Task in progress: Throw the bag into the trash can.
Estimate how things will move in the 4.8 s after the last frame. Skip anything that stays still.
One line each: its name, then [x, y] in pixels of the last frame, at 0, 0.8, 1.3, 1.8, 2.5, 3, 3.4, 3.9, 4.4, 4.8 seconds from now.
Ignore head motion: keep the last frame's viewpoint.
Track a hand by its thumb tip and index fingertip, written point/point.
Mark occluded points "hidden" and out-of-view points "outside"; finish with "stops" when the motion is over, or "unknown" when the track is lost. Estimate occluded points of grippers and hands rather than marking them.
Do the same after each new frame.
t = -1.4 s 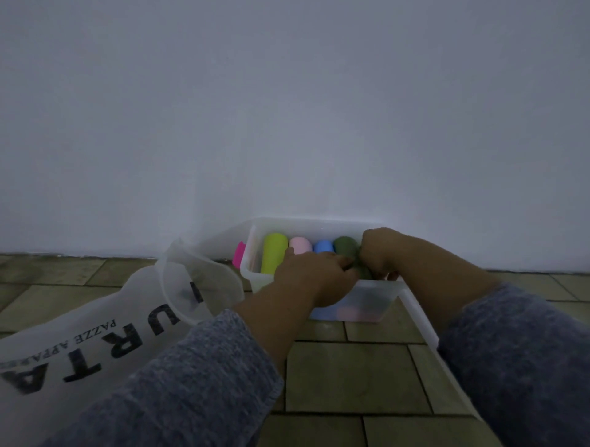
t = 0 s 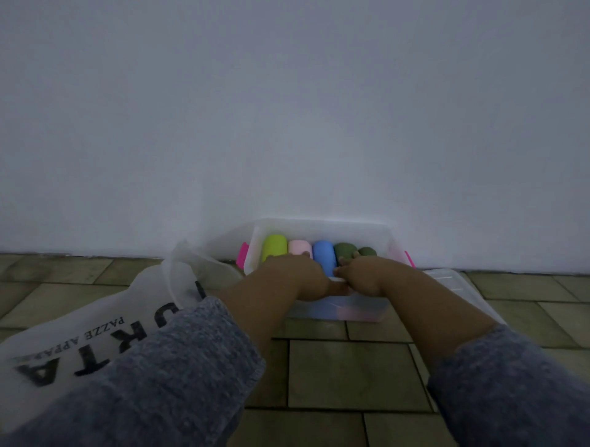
white plastic bag with black lettering: [115, 330] [128, 388] outside outside outside outside outside hidden outside outside
left hand: [353, 289]/[315, 264] [206, 416]/[183, 367] [117, 424]/[41, 421] outside/[225, 417] outside/[224, 397] outside outside outside outside outside
right hand: [337, 273]/[335, 270] [200, 418]/[231, 340] [273, 442]/[269, 387] outside/[326, 440] outside outside outside unknown

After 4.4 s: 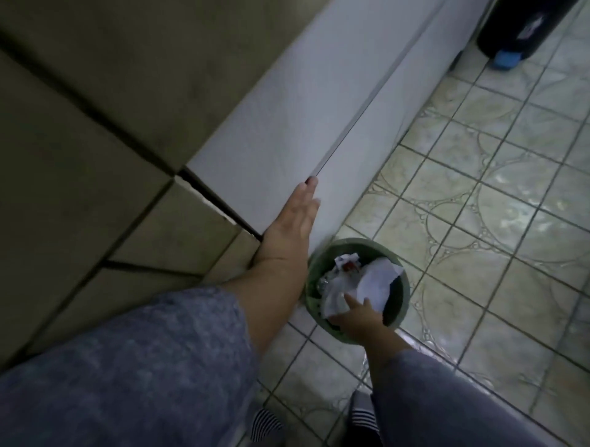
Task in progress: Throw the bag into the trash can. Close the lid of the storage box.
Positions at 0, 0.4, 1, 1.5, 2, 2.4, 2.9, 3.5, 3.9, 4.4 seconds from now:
white plastic bag with black lettering: [361, 286] [364, 312] hidden hidden hidden hidden hidden hidden hidden hidden
left hand: [308, 243]/[325, 199] [343, 201]/[349, 178] unknown
right hand: [327, 313]/[345, 292] [399, 192]/[402, 182] unknown

